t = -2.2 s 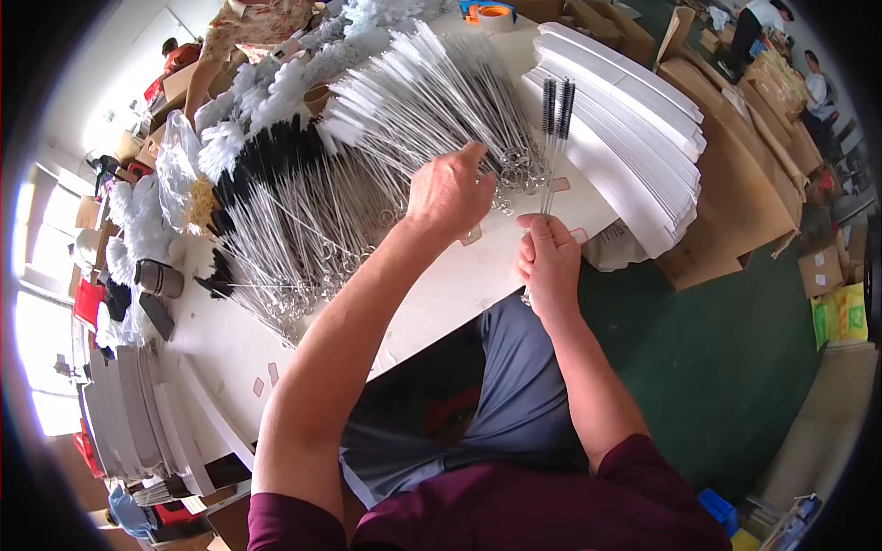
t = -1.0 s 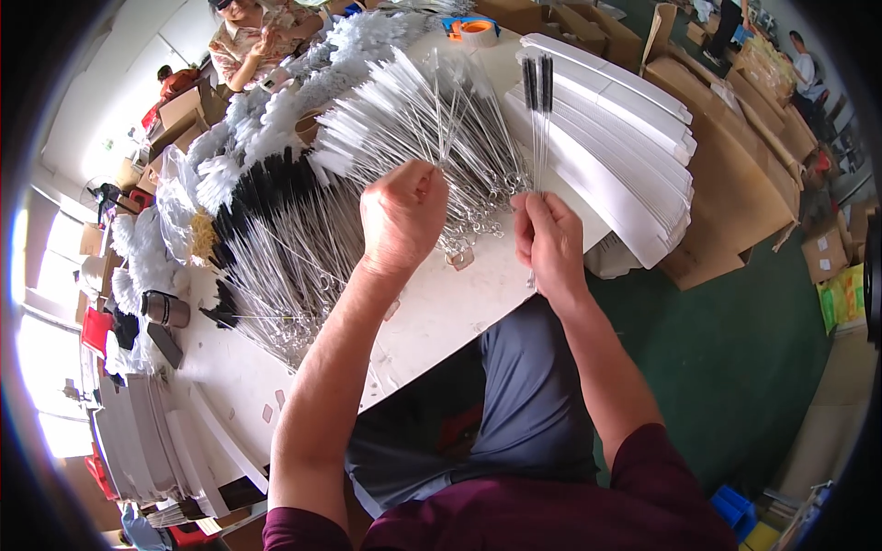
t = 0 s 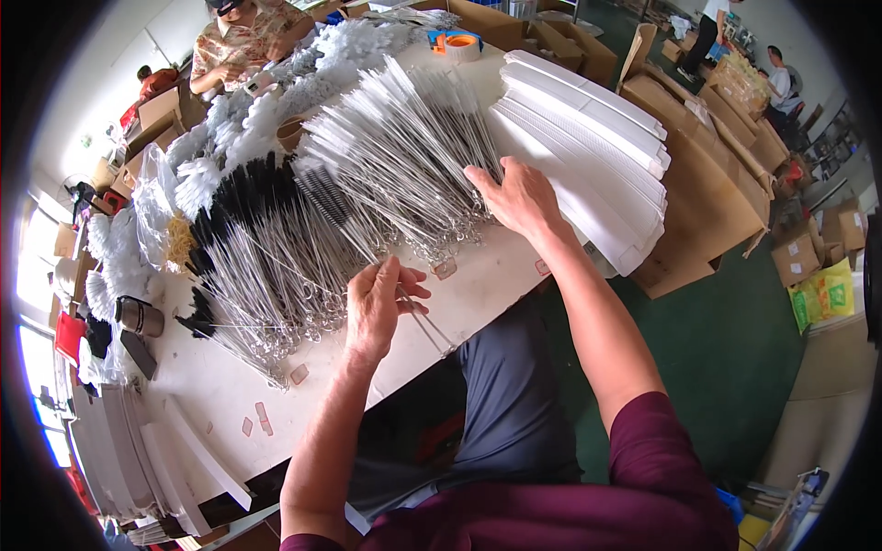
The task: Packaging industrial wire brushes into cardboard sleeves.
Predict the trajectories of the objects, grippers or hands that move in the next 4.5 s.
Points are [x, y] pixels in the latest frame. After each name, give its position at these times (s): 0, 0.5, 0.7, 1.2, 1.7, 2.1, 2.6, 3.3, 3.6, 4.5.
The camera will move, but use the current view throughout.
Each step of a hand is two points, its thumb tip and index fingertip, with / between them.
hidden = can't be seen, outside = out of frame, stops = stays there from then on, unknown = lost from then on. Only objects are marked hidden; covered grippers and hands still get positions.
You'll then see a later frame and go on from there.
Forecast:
bunch of black-bristled wire brushes: [369, 251] [387, 270] [393, 263] [396, 261] [393, 264] [384, 261] [372, 267] [425, 244] [535, 193] [479, 149]
left hand: [390, 255]/[410, 281] [402, 269]/[418, 288] [407, 262]/[426, 277] [411, 263]/[430, 278] [410, 261]/[428, 270] [404, 260]/[415, 256] [389, 260]/[406, 262] [442, 252]/[470, 249] [488, 244]/[477, 231] [190, 218]/[210, 209]
right hand: [471, 168]/[506, 173] [456, 154]/[506, 173] [457, 155]/[504, 168] [461, 154]/[479, 164] [465, 164]/[467, 161] [459, 180]/[463, 175] [462, 171]/[499, 181] [459, 321]/[447, 328] [534, 241]/[514, 256] [473, 165]/[461, 179]

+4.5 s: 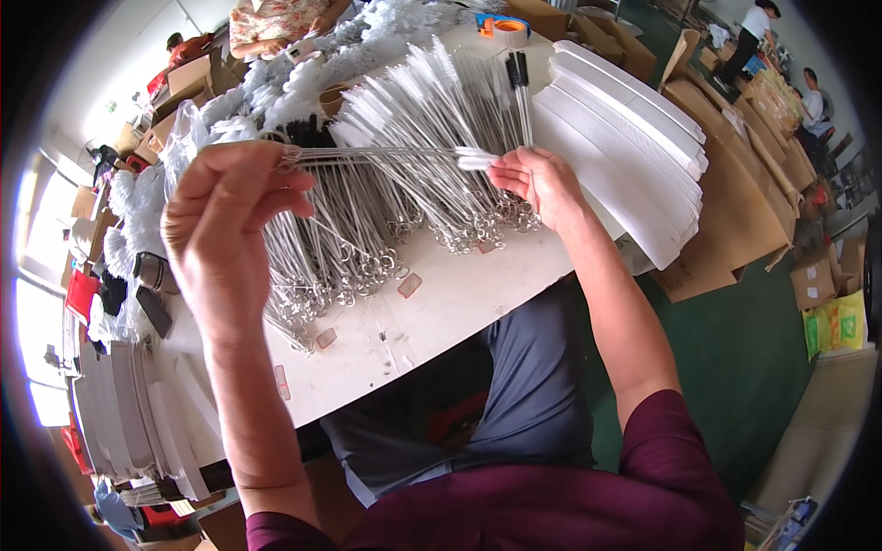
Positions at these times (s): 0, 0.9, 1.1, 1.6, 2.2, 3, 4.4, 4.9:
bunch of black-bristled wire brushes: [526, 131] [322, 310] [336, 322] [351, 354] [344, 372] [365, 385] [366, 423] [369, 419]
bunch of white-bristled wire brushes: [393, 153] [338, 378] [346, 379] [343, 371] [355, 380] [374, 388] [369, 425] [384, 415]
long white cardboard sleeve: [197, 397] [197, 397] [197, 397] [197, 397] [197, 397] [220, 409] [246, 416] [258, 426]
left hand: [242, 157]/[266, 149] [214, 299]/[238, 306] [234, 310]/[246, 311] [250, 325]/[256, 323] [336, 372]/[350, 374] [233, 416]/[226, 428] [258, 409]/[272, 386] [294, 416]/[314, 395]
right hand: [520, 145]/[507, 158] [356, 353]/[350, 382] [373, 366]/[362, 385] [388, 382]/[383, 401] [380, 399]/[380, 408] [379, 397]/[374, 392] [374, 431]/[373, 430] [356, 432]/[341, 393]

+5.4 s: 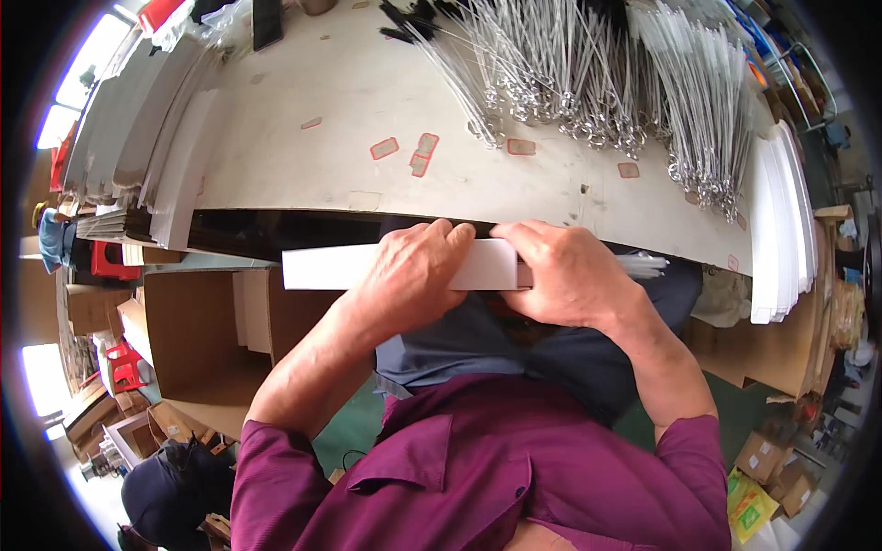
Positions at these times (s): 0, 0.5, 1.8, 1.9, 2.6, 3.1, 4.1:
bunch of white-bristled wire brushes: [558, 264] [523, 251] [510, 247] [513, 248] [532, 266] [526, 268] [531, 288]
long white cardboard sleeve: [402, 266] [404, 275] [429, 283] [429, 285] [437, 293] stops
left hand: [453, 283]/[461, 240] [444, 278]/[441, 242] [467, 288]/[458, 252] [468, 289]/[459, 253] [474, 302]/[470, 256] [473, 306]/[469, 261] [467, 310]/[471, 262]
right hand: [513, 285]/[512, 246] [578, 206]/[585, 215] [529, 236]/[522, 216] [530, 237]/[525, 219] [559, 236]/[549, 239] [552, 243]/[540, 251] [549, 256]/[536, 263]

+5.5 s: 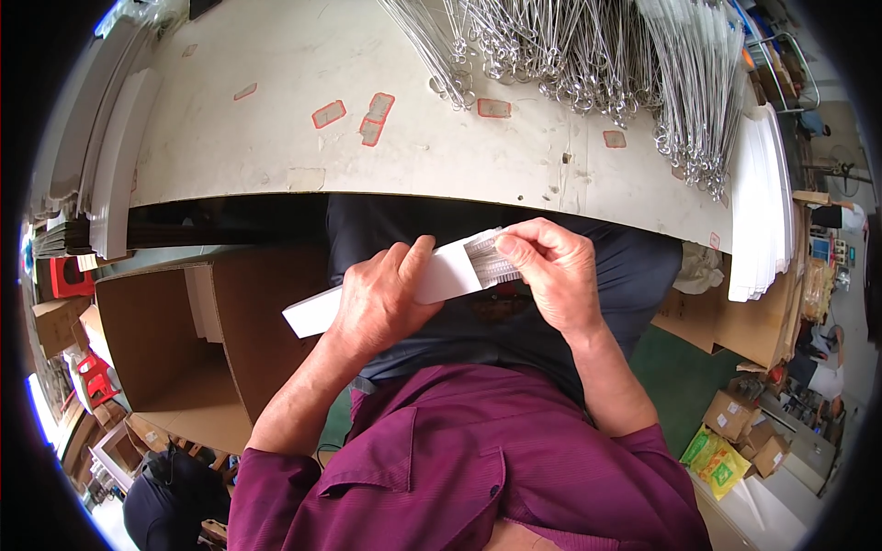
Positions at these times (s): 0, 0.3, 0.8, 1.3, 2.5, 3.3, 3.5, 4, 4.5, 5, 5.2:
long white cardboard sleeve: [390, 288] [397, 293] [405, 292] [441, 281] [428, 299] [452, 280] [450, 278] [349, 332] [93, 184] [110, 135] [110, 135]
left hand: [431, 291]/[432, 237] [442, 295]/[437, 240] [459, 300]/[440, 239] [473, 303]/[461, 228] [474, 299]/[459, 252] [465, 290]/[448, 245] [463, 289]/[446, 246] [375, 322]/[370, 301] [150, 156]/[144, 158] [209, 140]/[205, 122] [260, 134]/[256, 118]
right hand: [502, 240]/[500, 242] [490, 254]/[499, 211] [479, 289]/[481, 244] [499, 269]/[490, 243] [484, 263]/[487, 268] [464, 289]/[471, 250] [463, 283]/[467, 247] [481, 245]/[477, 218] [512, 165]/[512, 161] [515, 184]/[517, 180] [645, 197]/[652, 191]

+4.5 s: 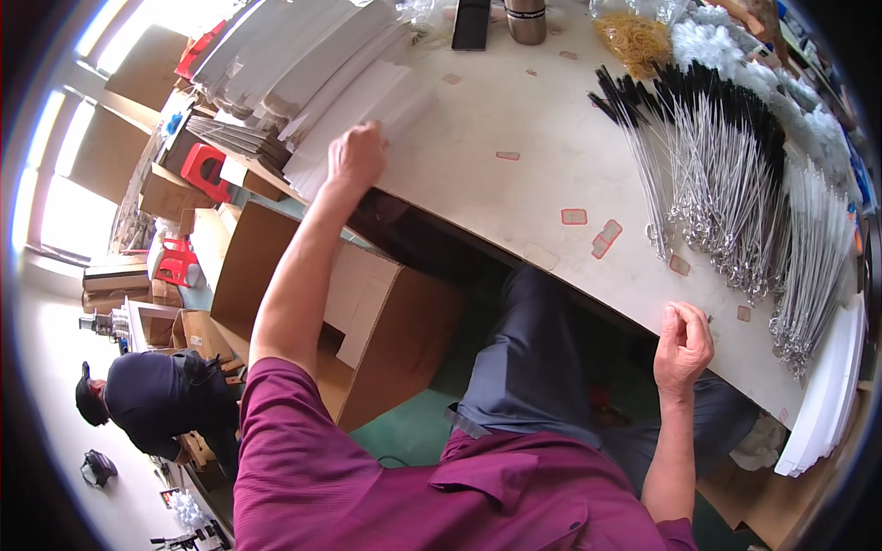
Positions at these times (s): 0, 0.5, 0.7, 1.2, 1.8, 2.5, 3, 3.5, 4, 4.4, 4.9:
long white cardboard sleeve: [369, 135] [570, 153] stops
flat white cardboard sleeve blank: hidden [819, 394] [819, 394] [819, 394] [817, 396] [772, 294] [662, 315] [664, 299] [655, 295] [655, 296] [658, 302]
left hand: [384, 142]/[377, 139] [454, 168]/[456, 151] [501, 192]/[503, 177] [527, 199]/[526, 189] [526, 200]/[523, 191] [599, 295]/[622, 270] [658, 352]/[703, 315] [645, 311]/[685, 276] [642, 306]/[680, 268] [650, 310]/[683, 266] [648, 309]/[678, 272]
right hand: [673, 309]/[674, 307] [673, 325]/[675, 323] [748, 363]/[754, 360] [789, 415]/[807, 412] [786, 441]/[805, 433] [760, 396]/[789, 376] [672, 361]/[694, 326] [697, 346]/[722, 328] [684, 332]/[714, 313] [682, 320]/[705, 313] [702, 319]/[684, 317]

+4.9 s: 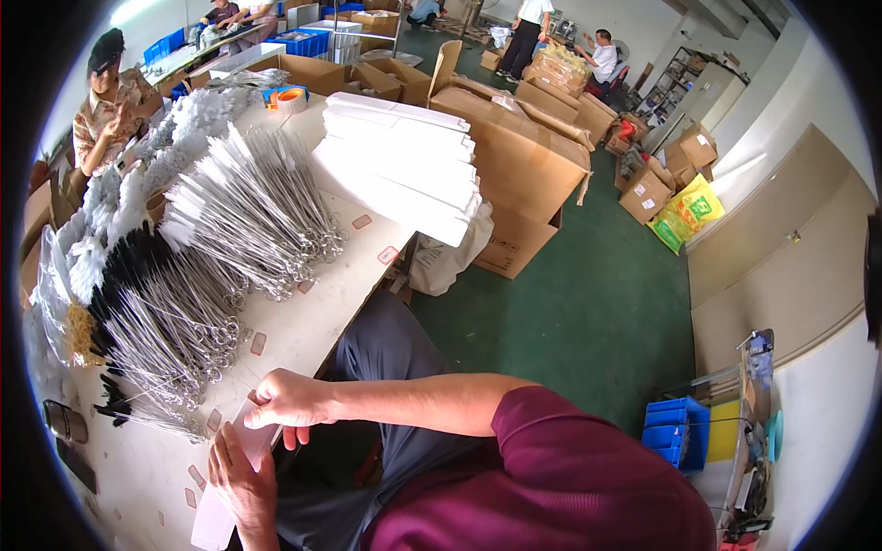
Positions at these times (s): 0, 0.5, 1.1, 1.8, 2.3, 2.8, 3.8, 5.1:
flat white cardboard sleeve blank: [240, 457] [242, 457] [241, 457] [247, 450] [239, 445] [250, 449] [276, 478] [286, 470]
left hand: [258, 449]/[222, 423] [262, 455]/[230, 425] [261, 469]/[224, 438] [268, 462]/[227, 434] [262, 460]/[217, 434] [284, 462]/[235, 442] [296, 509]/[268, 491] [305, 469]/[265, 454]
right hand: [249, 418]/[257, 422] [267, 420]/[263, 391] [285, 433]/[260, 407] [286, 421]/[247, 394] [283, 409]/[242, 393] [295, 430]/[255, 403] [304, 439]/[286, 433] [292, 463]/[296, 461]

